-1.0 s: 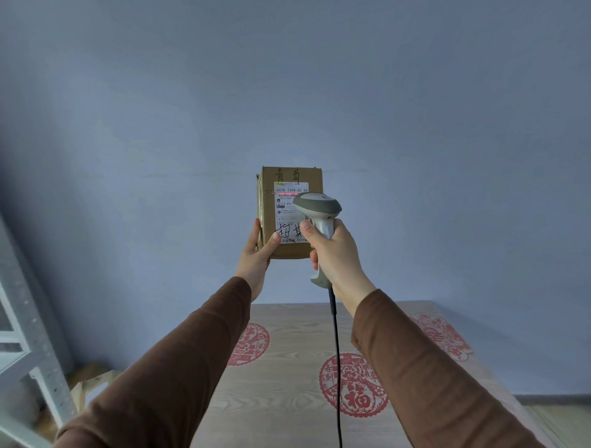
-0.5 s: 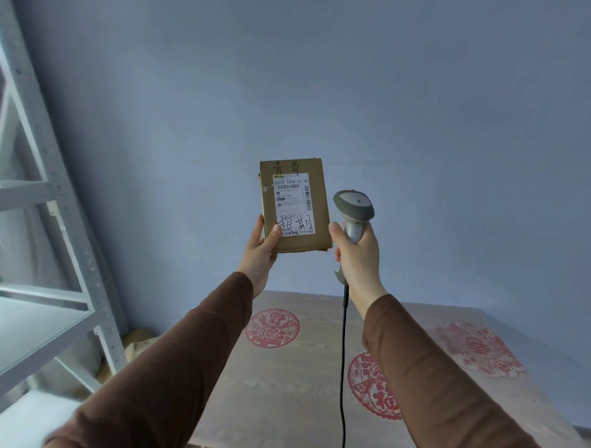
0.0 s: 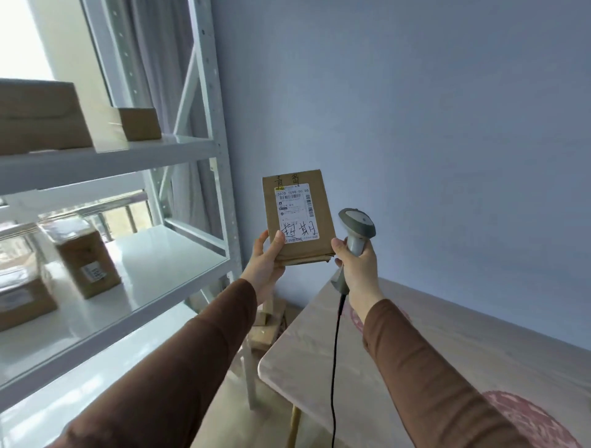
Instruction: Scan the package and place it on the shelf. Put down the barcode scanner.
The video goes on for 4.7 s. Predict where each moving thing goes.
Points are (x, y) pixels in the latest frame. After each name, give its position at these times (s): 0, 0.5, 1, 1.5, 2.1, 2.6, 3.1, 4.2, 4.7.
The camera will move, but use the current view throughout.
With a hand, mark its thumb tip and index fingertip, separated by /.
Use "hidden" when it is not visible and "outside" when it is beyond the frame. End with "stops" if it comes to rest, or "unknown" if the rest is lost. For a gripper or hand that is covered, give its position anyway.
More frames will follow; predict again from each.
small cardboard package with white shipping label: (298, 218) (187, 230) (153, 237) (146, 244) (145, 244) (145, 244) hidden hidden hidden
gray corded barcode scanner: (356, 242) (222, 232) (188, 229) (179, 233) (191, 237) (310, 320) outside hidden outside
left hand: (284, 234)/(278, 231) (168, 234)/(168, 244) (144, 237)/(146, 243) (140, 235)/(143, 243) (176, 242)/(173, 241) (300, 340)/(310, 347) outside unknown
right hand: (333, 240)/(341, 239) (207, 237)/(213, 232) (174, 230)/(180, 229) (166, 234)/(172, 234) (180, 227)/(184, 236) (299, 306)/(301, 310) outside unknown

